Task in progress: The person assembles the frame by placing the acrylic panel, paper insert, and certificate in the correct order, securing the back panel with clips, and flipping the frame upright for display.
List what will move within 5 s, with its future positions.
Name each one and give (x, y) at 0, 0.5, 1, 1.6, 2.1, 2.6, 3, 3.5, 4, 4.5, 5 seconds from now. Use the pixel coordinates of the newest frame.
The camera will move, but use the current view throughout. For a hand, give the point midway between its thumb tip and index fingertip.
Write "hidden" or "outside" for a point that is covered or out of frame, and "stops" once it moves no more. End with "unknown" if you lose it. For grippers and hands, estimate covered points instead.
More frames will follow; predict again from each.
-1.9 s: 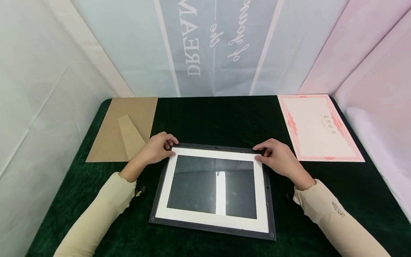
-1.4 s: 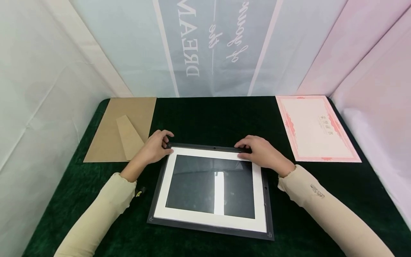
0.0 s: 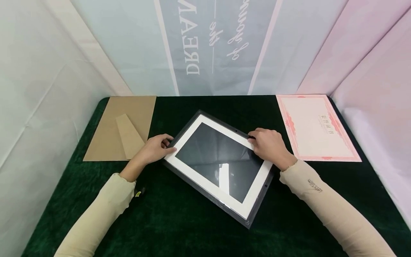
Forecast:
black picture frame with white mat: (220, 161) (220, 162) (221, 163) (222, 159) (223, 160) (220, 155) (217, 153) (218, 151) (221, 145) (220, 145) (222, 142)
left hand: (176, 144) (174, 146) (173, 146) (180, 132) (175, 140) (174, 130) (175, 130) (180, 131) (186, 131) (187, 135) (191, 134)
right hand: (253, 138) (254, 142) (252, 141) (260, 146) (261, 147) (259, 149) (255, 150) (255, 149) (258, 148) (256, 145) (259, 143)

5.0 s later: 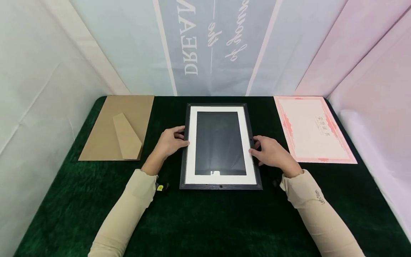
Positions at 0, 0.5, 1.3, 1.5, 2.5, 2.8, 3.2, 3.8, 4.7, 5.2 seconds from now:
pink-bordered certificate with white back: (311, 128) (311, 128) (311, 128) (311, 128) (311, 128) (311, 128) (313, 129) (309, 127) (304, 123) (298, 121)
right hand: (256, 144) (255, 141) (254, 141) (254, 142) (344, 144) (348, 145) (353, 146) (355, 134) (339, 122) (322, 119)

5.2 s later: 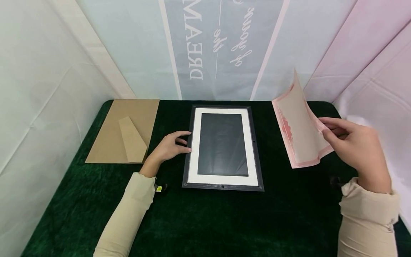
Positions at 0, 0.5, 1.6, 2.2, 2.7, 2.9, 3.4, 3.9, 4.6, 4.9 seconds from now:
pink-bordered certificate with white back: (303, 126) (296, 124) (266, 132) (249, 127) (236, 140) (232, 140) (231, 142) (228, 147) stops
right hand: (327, 125) (322, 122) (277, 133) (255, 144) (230, 163) (225, 168) (219, 175) (260, 143) stops

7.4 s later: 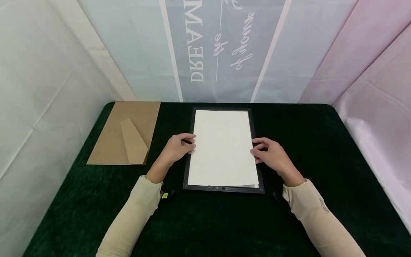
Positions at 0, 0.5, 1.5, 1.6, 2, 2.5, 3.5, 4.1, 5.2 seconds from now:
left hand: (198, 141) (208, 157) (204, 163) (204, 163) (192, 148) (120, 128) (101, 145) (103, 143) (104, 145)
right hand: (256, 146) (255, 152) (250, 164) stops

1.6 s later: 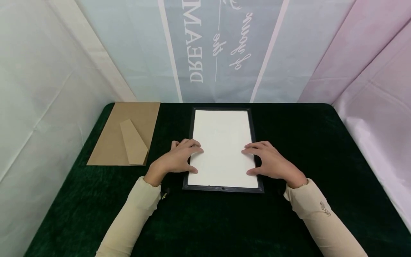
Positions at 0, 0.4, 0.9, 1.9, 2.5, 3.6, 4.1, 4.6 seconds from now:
left hand: (203, 163) (192, 148) (119, 129) (101, 146) (103, 144) (104, 145) (103, 145) (101, 144)
right hand: (250, 163) (249, 163) (249, 164) (249, 164) (248, 163) (249, 162) (163, 167) (148, 154)

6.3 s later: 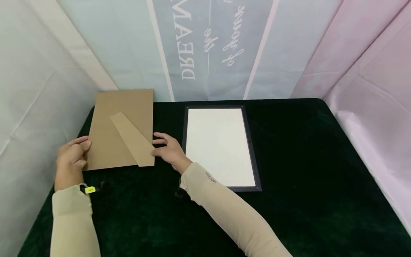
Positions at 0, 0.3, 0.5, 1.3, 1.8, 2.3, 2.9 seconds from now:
brown back panel with stand: (122, 128) (127, 128) (129, 126) (154, 127) (171, 128) (188, 131) (196, 133)
right hand: (153, 144) (156, 141) (158, 137) (184, 135) (202, 136) (219, 137) (228, 137)

